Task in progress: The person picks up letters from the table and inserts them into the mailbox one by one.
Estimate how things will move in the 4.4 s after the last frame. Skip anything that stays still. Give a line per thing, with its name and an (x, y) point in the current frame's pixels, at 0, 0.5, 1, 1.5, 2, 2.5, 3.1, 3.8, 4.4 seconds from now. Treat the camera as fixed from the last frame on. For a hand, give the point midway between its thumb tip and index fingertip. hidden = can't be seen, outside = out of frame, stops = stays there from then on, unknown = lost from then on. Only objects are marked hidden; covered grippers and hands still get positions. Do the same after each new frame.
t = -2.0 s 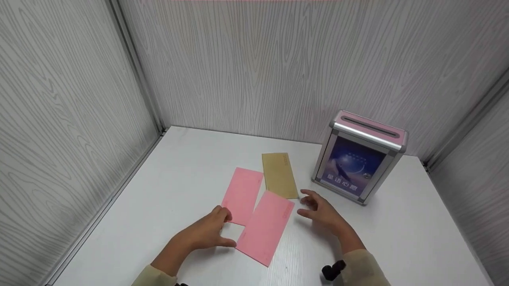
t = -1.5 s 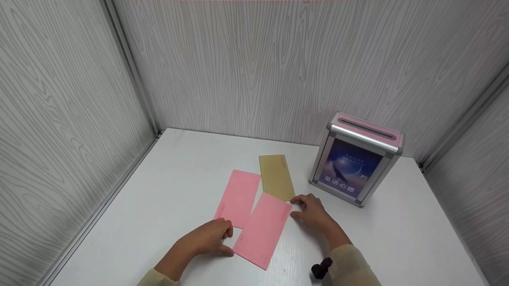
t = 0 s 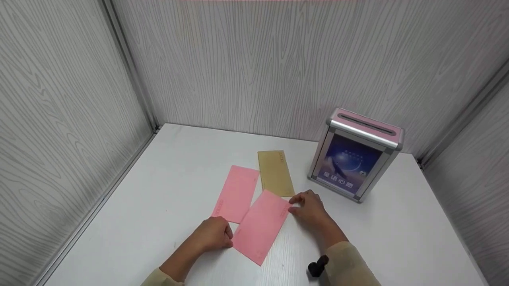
pink envelope: (262, 226) (262, 226) (262, 229) (263, 228) (264, 221) (272, 216) (284, 191) (298, 180) (295, 180)
left hand: (229, 238) (228, 239) (235, 238) (233, 243) (237, 234) (245, 230) (256, 210) (270, 190) (277, 163)
right hand: (287, 202) (286, 202) (287, 202) (287, 202) (286, 199) (290, 199) (301, 171) (315, 159) (312, 158)

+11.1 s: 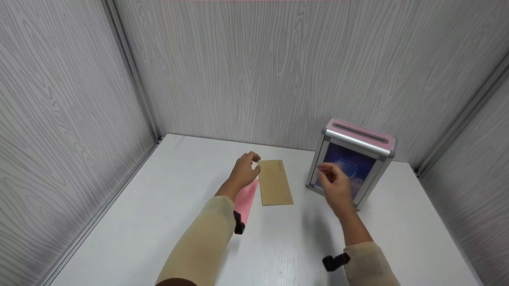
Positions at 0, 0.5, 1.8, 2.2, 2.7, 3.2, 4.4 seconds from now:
left hand: (257, 159) (256, 171) (254, 171) (254, 174) stops
right hand: (314, 166) (290, 191) (286, 194) (288, 197) stops

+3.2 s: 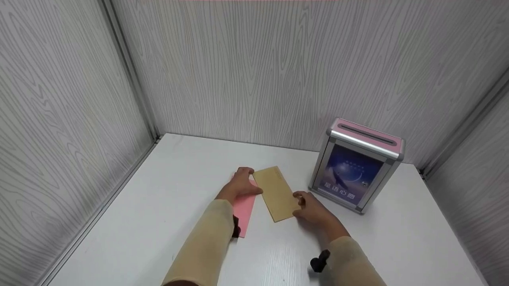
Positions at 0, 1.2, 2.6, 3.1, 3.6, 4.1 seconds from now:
left hand: (255, 177) (255, 178) (249, 170) (247, 167) (249, 161) (250, 155)

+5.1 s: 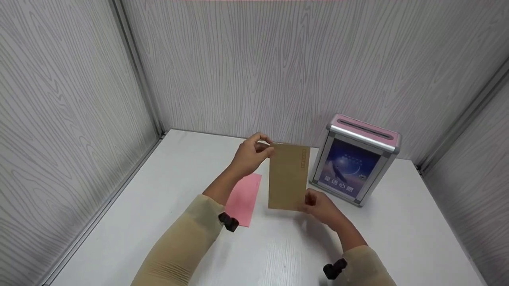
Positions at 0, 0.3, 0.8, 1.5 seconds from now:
brown paper envelope: (289, 177) (294, 180) (311, 181) (330, 162)
left hand: (270, 142) (277, 145) (293, 146) (308, 133)
right hand: (296, 201) (300, 187) (326, 158) (349, 146)

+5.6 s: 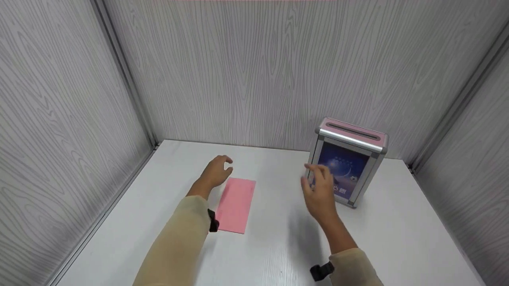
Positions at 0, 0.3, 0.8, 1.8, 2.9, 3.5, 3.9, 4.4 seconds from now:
pink envelope: (235, 205) (235, 205) (236, 208) (236, 210) (235, 208) (239, 203) (243, 198) (253, 194)
left hand: (231, 160) (225, 178) (227, 185) (225, 189) (220, 178) (221, 170) (226, 164) (237, 160)
right hand: (300, 168) (270, 195) (250, 216) (246, 220) (246, 219) (251, 222) (255, 226) (256, 217)

